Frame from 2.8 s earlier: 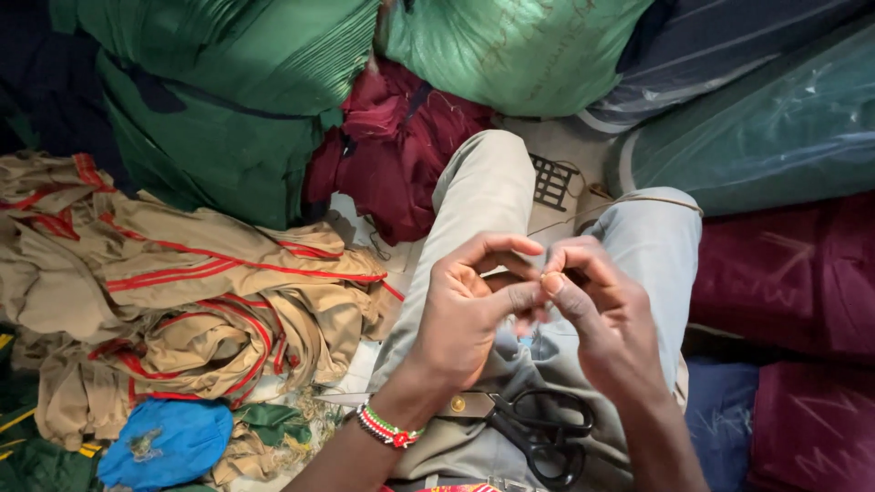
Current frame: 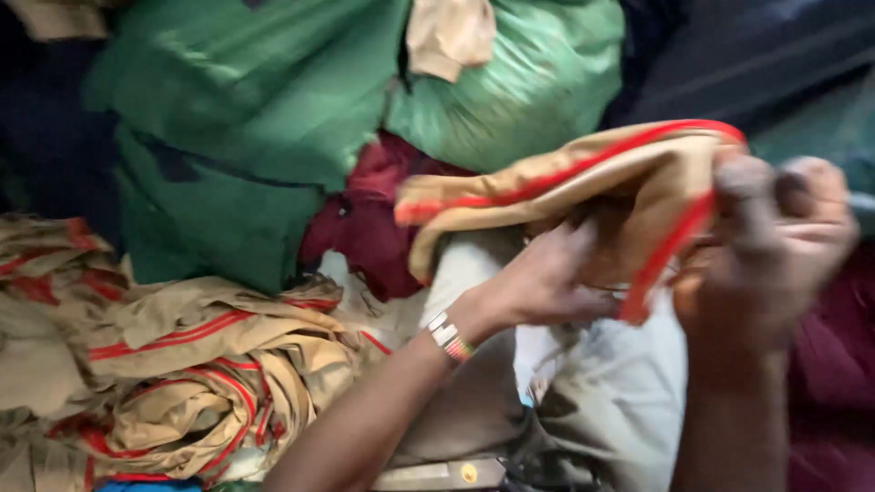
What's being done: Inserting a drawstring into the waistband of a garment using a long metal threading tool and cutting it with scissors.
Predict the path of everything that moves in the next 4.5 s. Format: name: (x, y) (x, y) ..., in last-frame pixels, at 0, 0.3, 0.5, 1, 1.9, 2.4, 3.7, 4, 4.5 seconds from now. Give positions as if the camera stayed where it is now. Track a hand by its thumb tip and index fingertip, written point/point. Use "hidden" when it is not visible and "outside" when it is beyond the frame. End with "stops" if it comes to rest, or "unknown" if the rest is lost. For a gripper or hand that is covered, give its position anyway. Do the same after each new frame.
tan trousers with red stripes: (615, 184) (671, 204) (659, 231) (540, 248) (623, 348) (631, 366) (663, 351) (631, 341) (631, 343)
long metal threading tool: hidden (871, 175) outside (603, 250) (752, 239) (751, 218) (820, 260) (761, 262) (757, 251)
tan drawstring cord: hidden (777, 265) (724, 293) (638, 264) (684, 259) hidden (689, 264) (691, 264) (698, 269)
left hand: (627, 305)/(617, 208) (676, 299)/(699, 270) (651, 207)/(684, 182) (546, 212)/(551, 200) (560, 298)/(598, 267) (604, 315)/(615, 300) (542, 299)/(580, 276) (552, 285)/(576, 262) (552, 294)/(596, 283)
right hand: (738, 173)/(778, 212) (738, 221)/(807, 262) (796, 248)/(838, 259) (532, 327)/(577, 303) (710, 318)/(729, 310) (690, 306)/(716, 290) (786, 362)/(813, 333) (736, 355)/(744, 334) (719, 338)/(724, 321)

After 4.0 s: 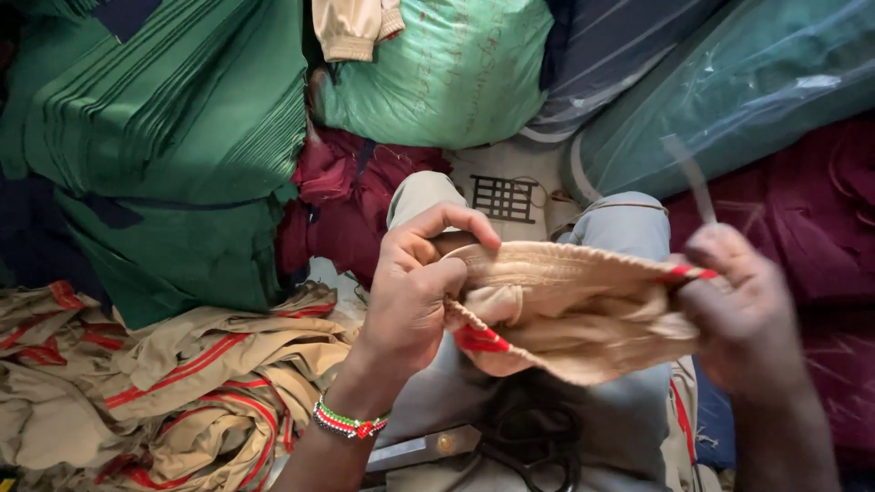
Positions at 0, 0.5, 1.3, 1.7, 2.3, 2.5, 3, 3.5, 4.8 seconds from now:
tan trousers with red stripes: (574, 307) (572, 310) (559, 317) (520, 275) (542, 302) (540, 323) (570, 300) (553, 286) (555, 303)
long metal threading tool: (697, 189) (687, 180) (700, 186) (706, 182) (715, 177) (695, 165) (737, 174) (716, 192) (655, 237)
tan drawstring cord: (629, 206) (634, 212) (665, 268) (633, 206) (679, 275) (673, 263) (705, 275) (692, 281) (654, 195)
left hand: (472, 273)/(488, 244) (476, 282)/(516, 261) (514, 280)/(515, 272) (430, 259)/(423, 244) (486, 337)/(463, 255) (539, 297)/(544, 232) (540, 240)/(539, 216) (480, 231)/(483, 203) (525, 305)/(526, 295)
right hand: (690, 291)/(694, 269) (667, 280)/(668, 262) (618, 279)/(658, 257) (610, 312)/(622, 282) (630, 272)/(683, 254) (633, 267)/(671, 241) (654, 281)/(715, 253) (655, 294)/(697, 268) (628, 329)/(636, 315)

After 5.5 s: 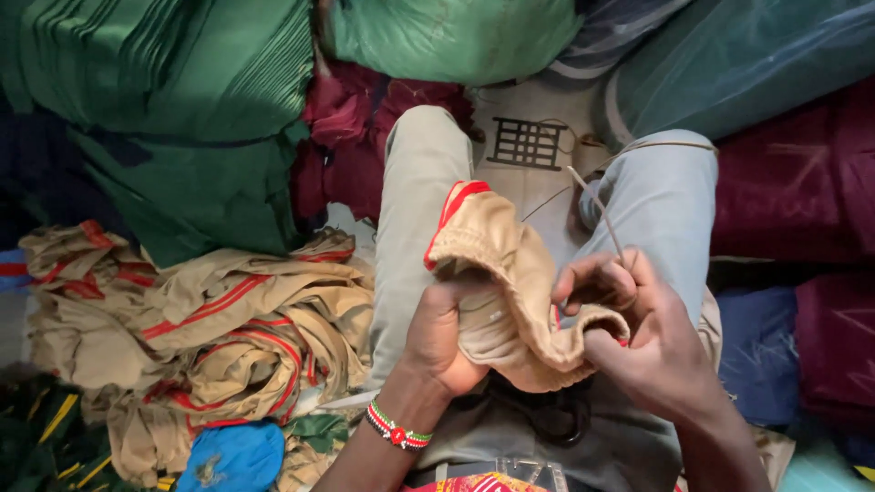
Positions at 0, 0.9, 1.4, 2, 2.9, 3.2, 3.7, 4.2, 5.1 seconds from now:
tan trousers with red stripes: (509, 294) (587, 329) (511, 251) (470, 236) (497, 231) (502, 236) (489, 237) (488, 241) (488, 247)
large black-handled scissors: (540, 407) (540, 407) (477, 396) (528, 416) (516, 390) (516, 390) (497, 399) (513, 391) hidden
long metal threading tool: (604, 219) (819, 120) (553, 342) (541, 348) hidden hidden hidden hidden hidden
tan drawstring cord: (663, 145) (638, 163) (595, 321) (571, 323) (663, 379) (673, 375) (606, 395) stops
left hand: (490, 289)/(513, 264) (556, 329)/(607, 269) (482, 234)/(478, 191) (430, 231)/(432, 199) (467, 222)/(475, 204) (471, 225)/(478, 206) (465, 226)/(464, 212) (459, 231)/(462, 217) (488, 236)/(486, 220)
right hand: (595, 332)/(602, 299) (722, 244)/(760, 207) (565, 417)/(551, 395) (573, 480)/(570, 405) (775, 482)/outside (767, 478)/outside (557, 445)/(532, 402) (590, 432)/(579, 381) unknown

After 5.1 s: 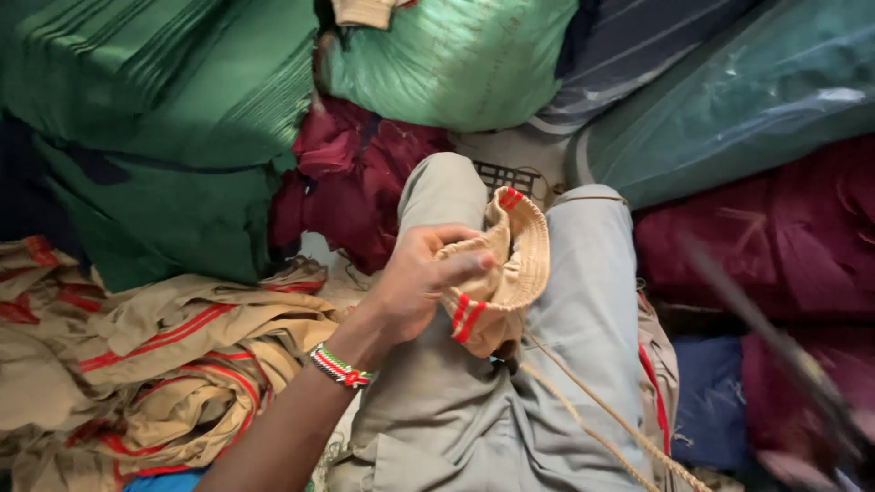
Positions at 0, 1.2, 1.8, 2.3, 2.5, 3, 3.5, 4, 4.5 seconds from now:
tan trousers with red stripes: (499, 273) (520, 301) (519, 250) (522, 254) (523, 254) (524, 253) (553, 255) (554, 266) (543, 279)
large black-handled scissors: hidden (563, 213) (592, 252) (589, 253) (591, 252) (588, 249) (616, 168) (600, 167) (608, 164)
left hand: (501, 262)/(498, 248) (539, 274)/(538, 250) (504, 229)/(516, 196) (509, 236)/(518, 206) (511, 234)/(516, 207) (512, 235)/(516, 202) (552, 252)/(557, 249) (582, 279)/(572, 225) (552, 245)/(557, 233)

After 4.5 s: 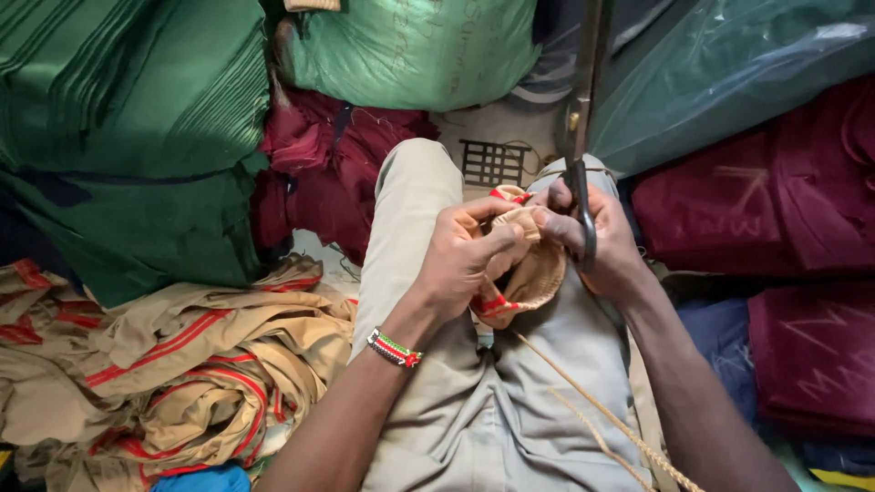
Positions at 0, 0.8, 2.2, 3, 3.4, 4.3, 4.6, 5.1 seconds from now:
tan trousers with red stripes: (522, 262) (516, 243) (509, 207) (523, 219) (538, 223) (542, 252) (537, 267) (538, 266)
large black-handled scissors: (576, 137) (577, 220) (700, 314) (700, 367) (737, 353) stops
long metal threading tool: hidden hidden hidden hidden hidden (613, 244) (578, 240) (568, 227)
tan drawstring cord: (602, 410) (602, 410) (602, 410) (602, 410) (602, 410) (705, 186) (712, 188) (701, 196)
left hand: (525, 227)/(530, 214) (486, 221)/(494, 180) (488, 182)/(480, 165) (509, 193)/(503, 177) (525, 210)/(526, 188) (519, 262)/(548, 226) (527, 265)/(554, 234) (525, 233)/(531, 227)
right hand: (534, 217)/(559, 203) (559, 307)/(617, 266) (688, 354)/(690, 345) (666, 386)/(674, 395) (805, 340)/(784, 327) (584, 246)/(582, 249) (552, 252)/(552, 233) (541, 221)/(534, 209)

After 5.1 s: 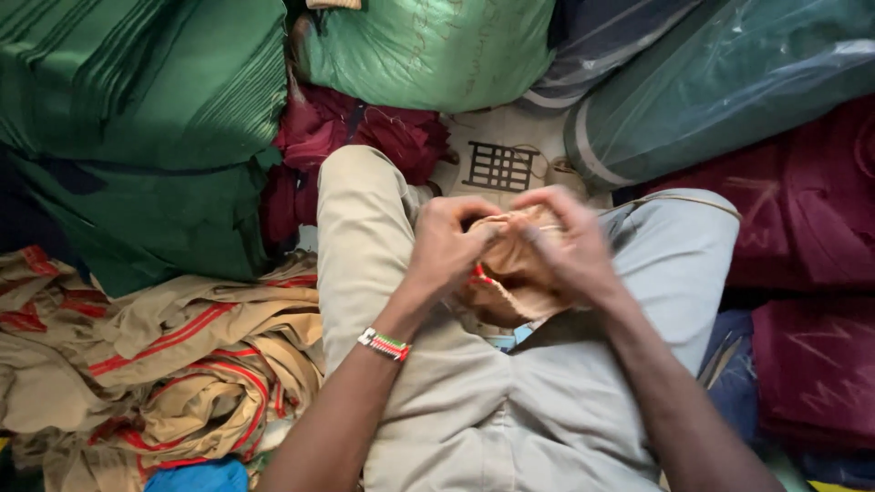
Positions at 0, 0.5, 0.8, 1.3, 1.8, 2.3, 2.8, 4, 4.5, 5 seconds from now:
tan trousers with red stripes: (514, 267) (524, 254) (515, 250) (511, 251) (526, 219) (510, 247) (510, 250) (510, 207) (521, 238) (512, 236)
tan drawstring cord: (677, 200) (671, 200) (665, 188) (652, 189) (674, 196) (670, 194) (668, 194) (726, 193) (699, 195) (683, 196)
left hand: (502, 232)/(507, 227) (501, 225)/(507, 209) (477, 228)/(502, 203) (503, 213)/(507, 209) (502, 201)/(504, 212) (484, 216)/(501, 199) (509, 218)/(515, 215) (455, 178)/(456, 184) (497, 213)/(498, 205) (463, 218)/(487, 198)
right hand: (517, 222)/(511, 209) (544, 202)/(542, 200) (520, 207)/(521, 199) (522, 187)/(515, 206) (546, 194)/(543, 181) (514, 212)/(520, 201) (508, 218)/(508, 215) (613, 181)/(611, 192) (524, 199)/(533, 187) (532, 192)/(531, 186)

